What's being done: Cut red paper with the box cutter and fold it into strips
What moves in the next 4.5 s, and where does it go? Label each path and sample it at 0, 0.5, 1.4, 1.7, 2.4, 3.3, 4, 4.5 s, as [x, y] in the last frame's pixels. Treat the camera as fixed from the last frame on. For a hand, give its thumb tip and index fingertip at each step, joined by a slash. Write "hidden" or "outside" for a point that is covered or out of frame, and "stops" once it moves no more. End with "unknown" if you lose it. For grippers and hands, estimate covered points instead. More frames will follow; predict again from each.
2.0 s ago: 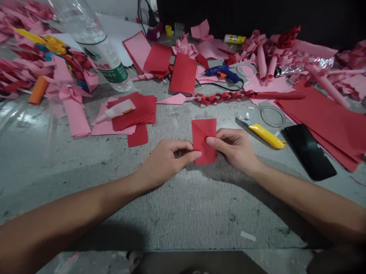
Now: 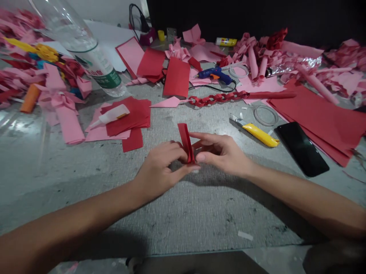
red paper piece: [186, 142] [198, 147] [199, 148] [189, 149] [193, 157] [198, 181] [192, 189] [190, 189]
yellow box cutter: [257, 133] [257, 133] [257, 133] [257, 133] [255, 131] [260, 152] [223, 183] [228, 188]
left hand: [201, 166]/[187, 169] [200, 170]/[186, 170] [183, 145]/[182, 146] [177, 136]/[174, 136] [184, 165]/[188, 159] [189, 192]/[200, 173] [188, 206]/[204, 173] [196, 206]/[204, 178]
right hand: [191, 159]/[184, 136] [194, 154]/[193, 116] [209, 138]/[200, 124] [196, 145]/[196, 147] [233, 131]/[230, 125] [260, 157]/[238, 149] [231, 187]/[213, 177] [233, 194]/[219, 182]

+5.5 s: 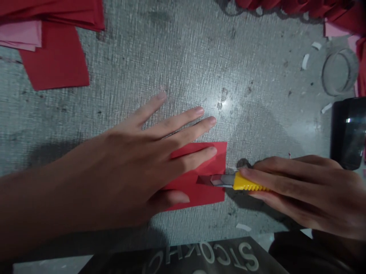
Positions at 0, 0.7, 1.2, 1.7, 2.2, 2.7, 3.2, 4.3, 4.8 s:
red paper piece: [190, 175] [190, 176] [191, 176] [191, 176] [190, 176] [194, 173] [193, 168] [213, 172] [202, 148]
yellow box cutter: [252, 183] [262, 182] [266, 180] [272, 179] [280, 177] outside hidden [265, 121] [288, 150]
right hand: [261, 187]/[244, 173] [273, 185]/[253, 173] [282, 184]/[257, 170] [289, 182]/[260, 168] [288, 181]/[264, 169] outside unknown

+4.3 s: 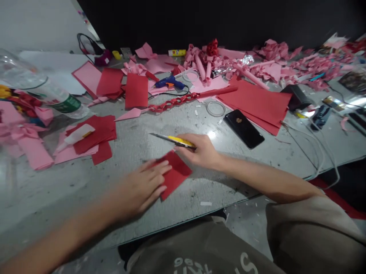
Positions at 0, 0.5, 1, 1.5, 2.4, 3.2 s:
red paper piece: [173, 174] [164, 164] [159, 163] [160, 162] hidden [159, 163]
yellow box cutter: [177, 142] [187, 148] [183, 160] stops
left hand: [165, 187]/[167, 183] [165, 181]/[163, 154] [161, 176]/[161, 151] [160, 174]/[160, 149] unknown
right hand: [176, 147]/[175, 141] [180, 152]/[176, 148] [181, 165]/[173, 156] [235, 125]/[249, 108] [233, 128]/[249, 114] [187, 159]/[175, 156]

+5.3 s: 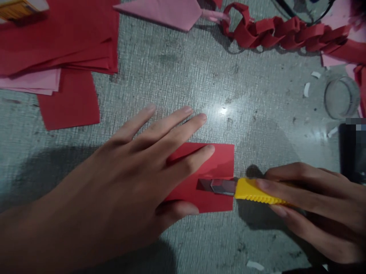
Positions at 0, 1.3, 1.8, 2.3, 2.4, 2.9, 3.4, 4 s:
red paper piece: [197, 177] [199, 178] [197, 178] [198, 178] [199, 178] [201, 170] [202, 191] [216, 249]
yellow box cutter: [253, 191] hidden hidden hidden [308, 193] [314, 133] [349, 148] [349, 148]
left hand: [199, 204]/[207, 158] [195, 201]/[203, 154] [196, 203]/[205, 154] [198, 204]/[210, 153] [197, 204]/[210, 151] [199, 193]/[209, 139] [199, 169]/[201, 148] [209, 269]/[239, 226]

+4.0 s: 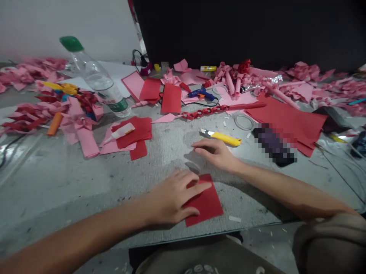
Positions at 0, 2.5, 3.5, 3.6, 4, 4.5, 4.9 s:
red paper piece: [201, 200] [192, 173] [192, 139] [188, 143] [187, 158] stops
left hand: [201, 213]/[209, 186] [193, 183]/[192, 156] [178, 159]/[172, 140] [180, 159]/[180, 152] [185, 162]/[184, 170] [184, 161]/[187, 165] [184, 162]/[186, 165]
right hand: [195, 150]/[190, 149] [234, 252]/[211, 265] [200, 146]/[200, 137] [196, 151]/[197, 144] [191, 160]/[189, 161] stops

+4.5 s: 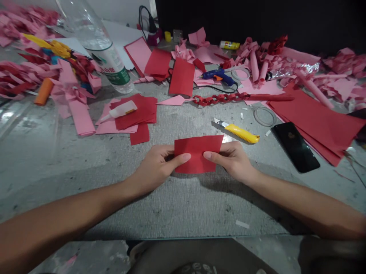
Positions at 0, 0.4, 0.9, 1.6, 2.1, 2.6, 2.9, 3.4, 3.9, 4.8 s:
red paper piece: [197, 154] [197, 153] [196, 157] [196, 160] [196, 160] [196, 159] [197, 161] [197, 163] [198, 164] [208, 167]
left hand: [194, 155]/[196, 158] [193, 156]/[194, 159] [194, 157]/[193, 165] [193, 155]/[197, 156] [193, 155]/[198, 157] [194, 155]/[194, 162] [197, 158]/[195, 165] [197, 159]/[196, 166] [197, 163]/[195, 168] [196, 158]/[183, 171]
right hand: [203, 154]/[199, 156] [203, 156]/[199, 157] [201, 159]/[200, 166] [202, 159]/[199, 166] [202, 158]/[200, 166] [201, 160]/[199, 165] [197, 163]/[202, 169] [197, 162]/[209, 173] [197, 165]/[213, 174] [197, 164]/[215, 174]

